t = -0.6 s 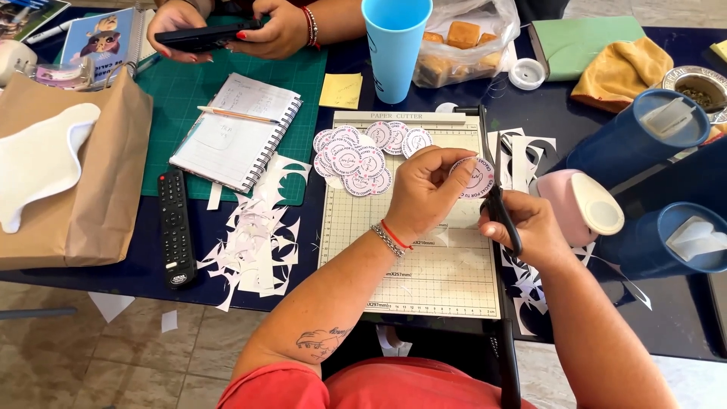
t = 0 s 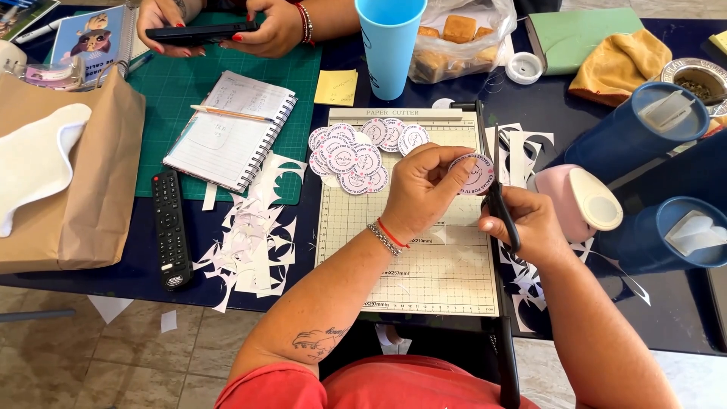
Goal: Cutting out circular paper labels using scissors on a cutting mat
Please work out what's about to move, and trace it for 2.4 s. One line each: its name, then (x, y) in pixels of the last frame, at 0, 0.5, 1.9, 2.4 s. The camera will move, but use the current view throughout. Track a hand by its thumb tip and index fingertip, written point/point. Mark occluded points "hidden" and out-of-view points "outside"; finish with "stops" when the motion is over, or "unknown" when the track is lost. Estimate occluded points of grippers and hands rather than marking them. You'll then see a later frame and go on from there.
right hand: (477, 223)/(482, 208) (476, 224)/(479, 198) (474, 219)/(476, 190) (470, 221)/(472, 196)

